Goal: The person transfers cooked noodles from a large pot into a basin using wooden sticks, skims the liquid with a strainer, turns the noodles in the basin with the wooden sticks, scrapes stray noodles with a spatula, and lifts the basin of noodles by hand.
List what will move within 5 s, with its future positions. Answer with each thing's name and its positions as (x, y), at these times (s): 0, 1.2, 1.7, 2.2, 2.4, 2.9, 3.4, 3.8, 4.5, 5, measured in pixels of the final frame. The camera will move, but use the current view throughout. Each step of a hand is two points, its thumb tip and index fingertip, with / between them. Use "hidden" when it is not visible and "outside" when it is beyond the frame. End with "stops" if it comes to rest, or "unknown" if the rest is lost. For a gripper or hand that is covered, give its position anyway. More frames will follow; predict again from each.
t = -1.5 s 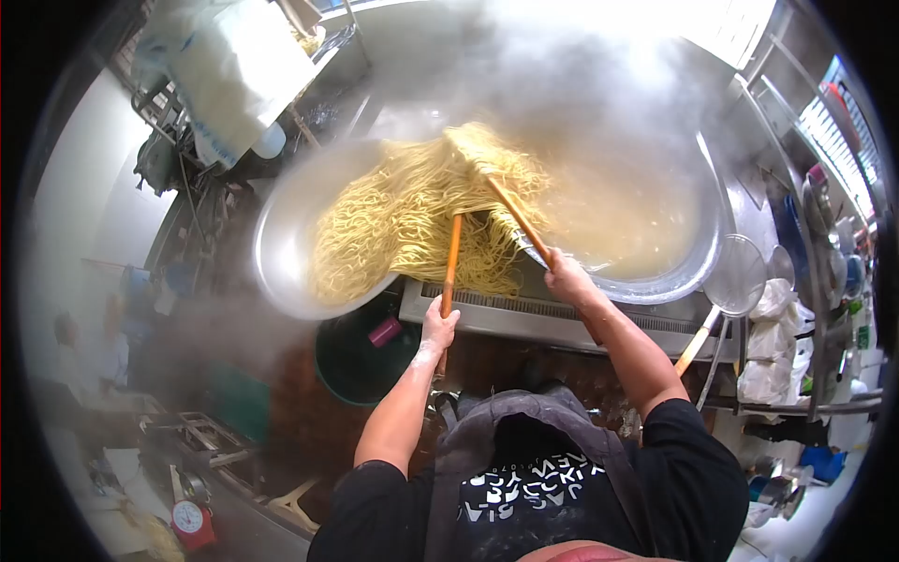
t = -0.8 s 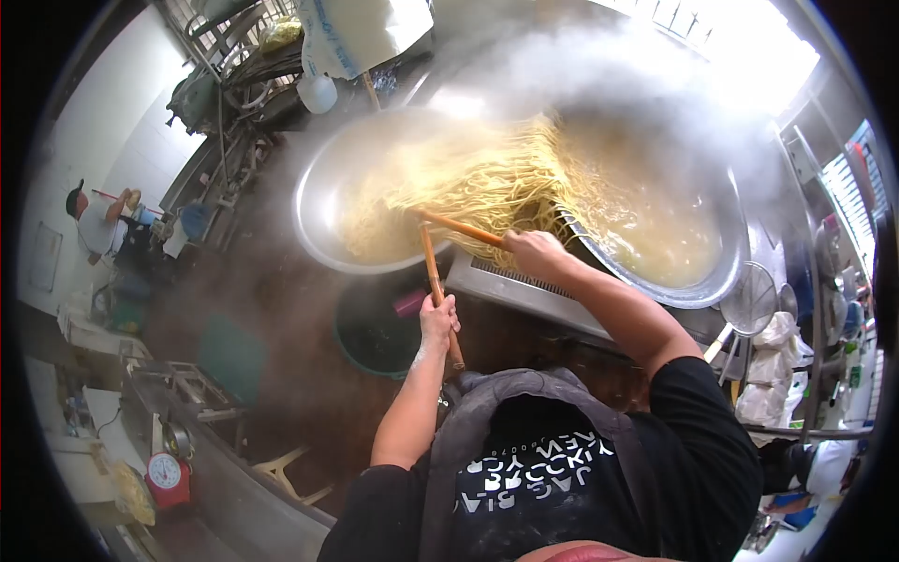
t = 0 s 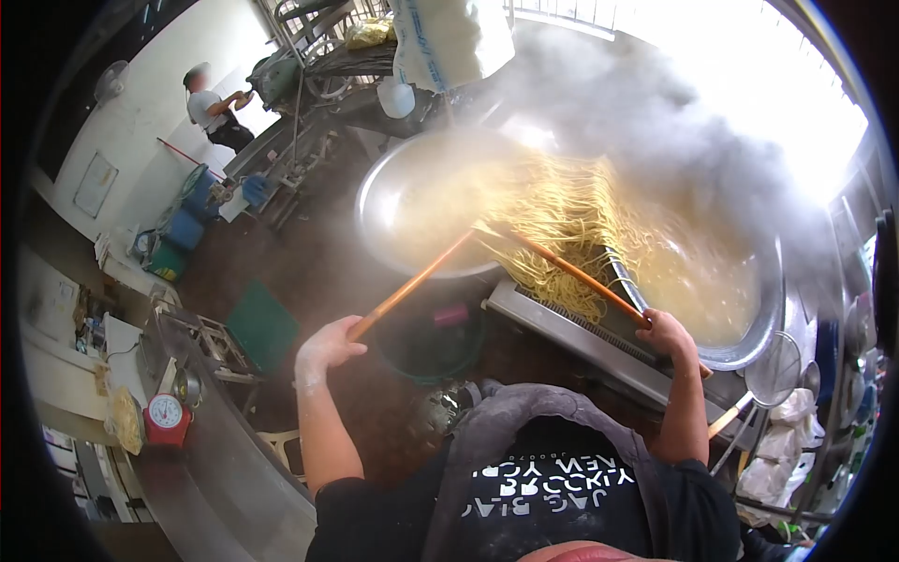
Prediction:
long wooden stick: (590, 282) (625, 283) (616, 297) (608, 291) (606, 289) (605, 289) (603, 290) (599, 286) stops
left hand: (364, 349)/(360, 323) (352, 349)/(338, 330) (359, 342)/(344, 327) (362, 336)/(347, 323) (365, 335)/(350, 322) (364, 337)/(351, 321) (365, 336)/(353, 319) (369, 333)/(356, 317) stops
right hand: (641, 336)/(646, 323) (671, 326)/(673, 311) (652, 336)/(660, 331) (648, 335)/(658, 330) (648, 332)/(658, 326) (646, 333)/(656, 324) (645, 334)/(654, 327) (641, 332)/(651, 325) (638, 330)/(645, 318) (636, 330)/(644, 321)

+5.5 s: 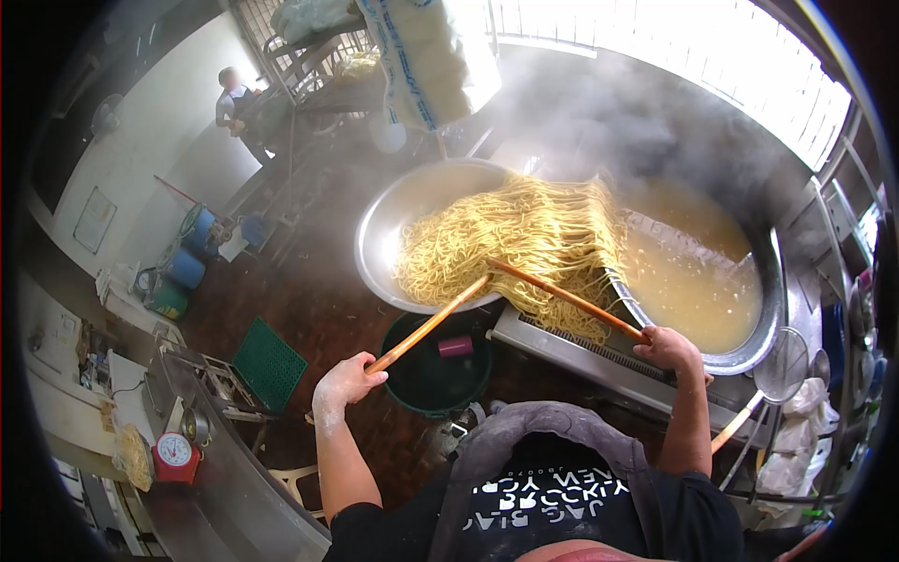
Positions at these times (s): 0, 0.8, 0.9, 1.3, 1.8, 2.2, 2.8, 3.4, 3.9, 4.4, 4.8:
right hand: (639, 353)/(645, 341) (637, 359)/(643, 349) (646, 357)/(651, 344) (657, 354)/(661, 341) (647, 350)/(651, 331) (644, 351)/(650, 337) (641, 352)/(647, 338) (660, 346)/(665, 331) (653, 348)/(658, 333) stops

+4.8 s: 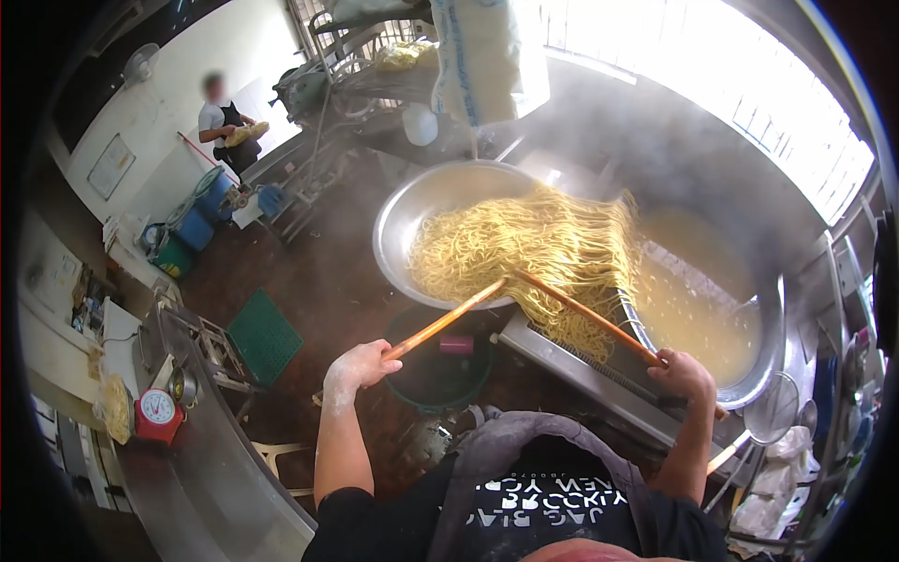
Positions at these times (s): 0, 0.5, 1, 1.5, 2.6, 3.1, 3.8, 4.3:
long wooden stick: (433, 327) (434, 327) (422, 294) (510, 264) (637, 312) (628, 313) (505, 281) (405, 293)
long wooden stick: (621, 336) (617, 334) (663, 325) (741, 342) (699, 320) (678, 326) (582, 284) (584, 292)
mass of yellow noodles: (528, 256) (528, 256) (528, 256) (528, 256) (545, 255) (548, 257) (532, 243) (543, 260)
left hand: (399, 365)/(387, 354) (400, 366)/(387, 355) (329, 344)/(327, 330) (418, 315)/(411, 300) (636, 334)/(629, 342) (626, 339)/(615, 341) (501, 325)/(498, 329) (381, 347)/(372, 330)
right hand: (654, 373)/(660, 361) (651, 375)/(658, 362) (696, 362)/(697, 348) (748, 370)/(752, 366) (707, 340)/(705, 335) (678, 347)/(681, 344) (583, 300)/(586, 296) (603, 306)/(599, 301)

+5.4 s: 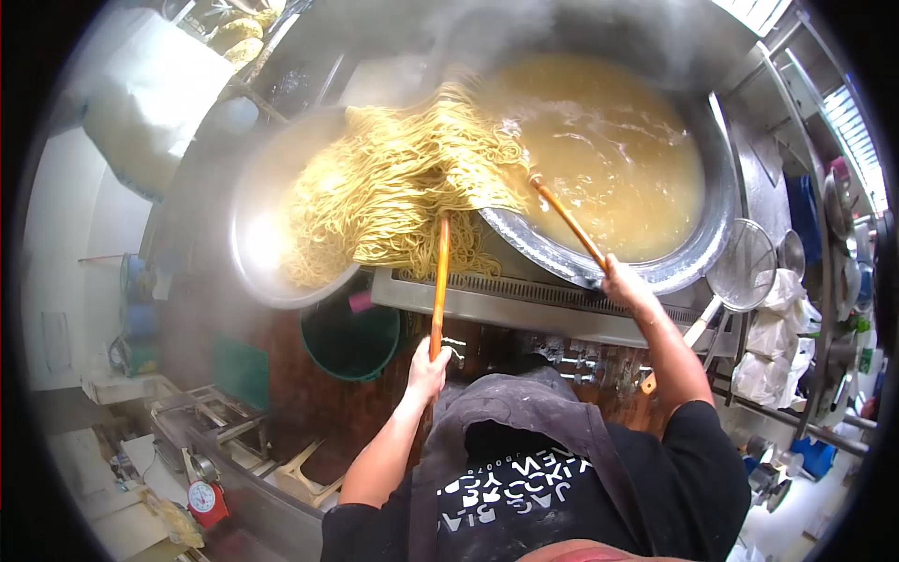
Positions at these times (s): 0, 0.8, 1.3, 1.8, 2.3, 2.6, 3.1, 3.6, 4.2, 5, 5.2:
long wooden stick: (441, 278) (286, 281) (207, 348) (460, 337) (572, 356) (627, 325) (650, 312) (630, 312) stops
long wooden stick: (580, 233) (373, 238) (466, 243) (671, 332) (641, 377) (634, 312) stops
metal-handled wire strainer: (725, 318) (725, 318) (725, 318) (725, 318) (725, 318) (725, 318) (733, 311) (782, 295) (704, 135) (574, 146) (567, 163)
wooden-handled mesh strainer: (719, 298) (719, 298) (719, 298) (719, 298) (719, 298) (719, 298) (719, 298) (695, 288) stops
mass of yellow noodles: (400, 185) (355, 173) (386, 183) stops
left hand: (450, 348)/(446, 343) (296, 309)/(296, 307) (188, 434)/(185, 408) (343, 418)/(353, 389) (568, 382)/(567, 363) (624, 355)/(621, 320) (633, 344)/(647, 317) (607, 345)/(611, 323) (584, 355)/(594, 328) (582, 361)/(584, 329) (580, 362)/(576, 327)
right hand: (606, 277)/(608, 266) (369, 282)/(373, 270) (485, 293)/(474, 273) (639, 453)/(658, 434) (625, 400)/(626, 405) (653, 346)/(657, 336) (705, 384)/(706, 387) (746, 364)/(753, 364) (723, 195)/(729, 192) (609, 217)/(615, 216) (602, 240)/(606, 240)

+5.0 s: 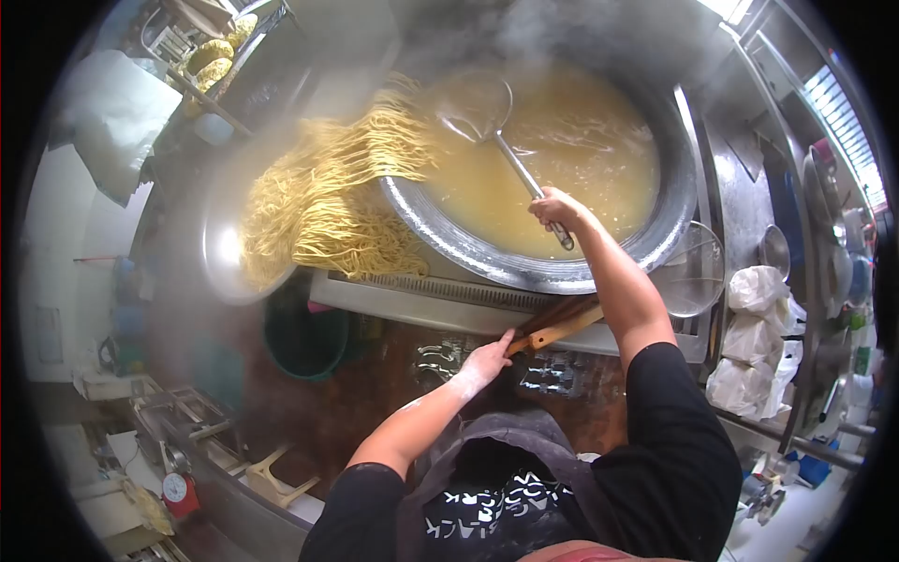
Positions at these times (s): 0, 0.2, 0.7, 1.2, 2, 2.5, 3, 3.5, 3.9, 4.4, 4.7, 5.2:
metal-handled wire strainer: (501, 142) (487, 157) (404, 172) (356, 116) (647, 126) (607, 208) (495, 210) (412, 188) (284, 181) (641, 136) (629, 136) (485, 144)
mass of yellow noodles: (334, 197) (334, 197) (327, 190) (335, 200) (335, 200) (335, 200) (335, 200) (328, 192) (292, 209) (318, 204) stops
left hand: (508, 363)/(510, 329) (505, 364)/(500, 327) (334, 401)/(312, 378) (326, 397)/(307, 377) (362, 371)/(340, 352) (396, 384)/(387, 371) (512, 290)/(516, 297) (439, 285)/(442, 285) (330, 262)/(340, 255) (347, 357)/(354, 352) (362, 372)/(366, 369) (369, 369)/(373, 363)
right hand: (528, 209)/(535, 208) (512, 231)/(518, 231) (409, 287)/(420, 283) (400, 240)/(408, 221) (664, 213)/(677, 207) (630, 275)/(630, 273) (515, 307)/(516, 311) (416, 318)/(418, 305) (339, 284)/(345, 270) (627, 220)/(642, 222) (635, 178)/(637, 181) (492, 223)/(499, 232)

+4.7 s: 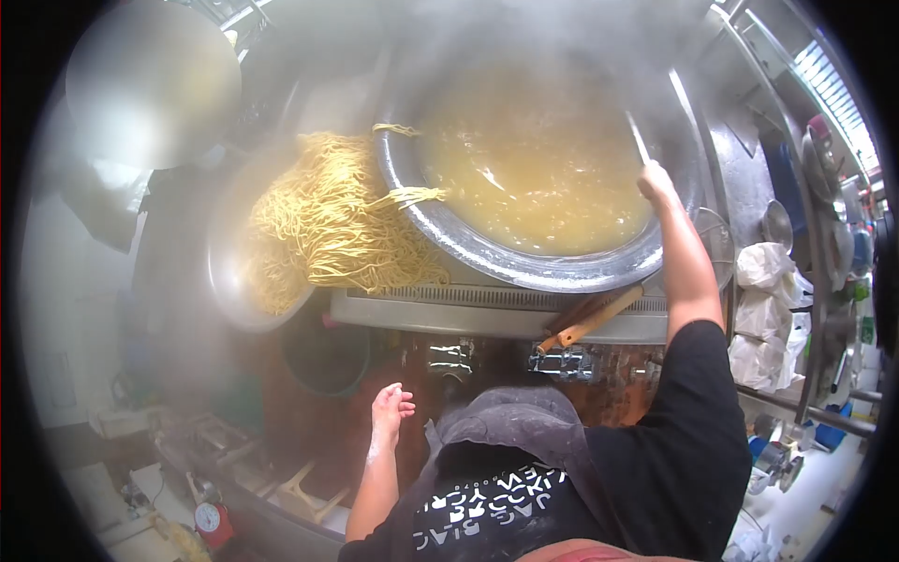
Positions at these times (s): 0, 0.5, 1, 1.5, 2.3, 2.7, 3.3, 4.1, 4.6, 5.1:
metal-handled wire strainer: (634, 126) (496, 150) (335, 200) (669, 118) (524, 219) (412, 245) (501, 209) (515, 188) (566, 150) (649, 131)
left hand: (397, 390)/(400, 386) (405, 386)/(406, 379) (423, 358)/(424, 348) (415, 384)/(415, 376) (403, 388)/(402, 377) (383, 400)/(382, 388) (392, 411)/(392, 399) (414, 386)/(411, 375) (418, 386)/(416, 374) (407, 386)/(404, 375)
right hand: (646, 171)/(648, 174) (515, 229)/(522, 238) (432, 295)/(434, 282) (683, 175)/(686, 176) (557, 316)/(561, 312) (448, 363)/(458, 357) (610, 338)/(614, 301) (574, 252)/(573, 254) (626, 243)/(628, 215) (656, 192)/(661, 189)

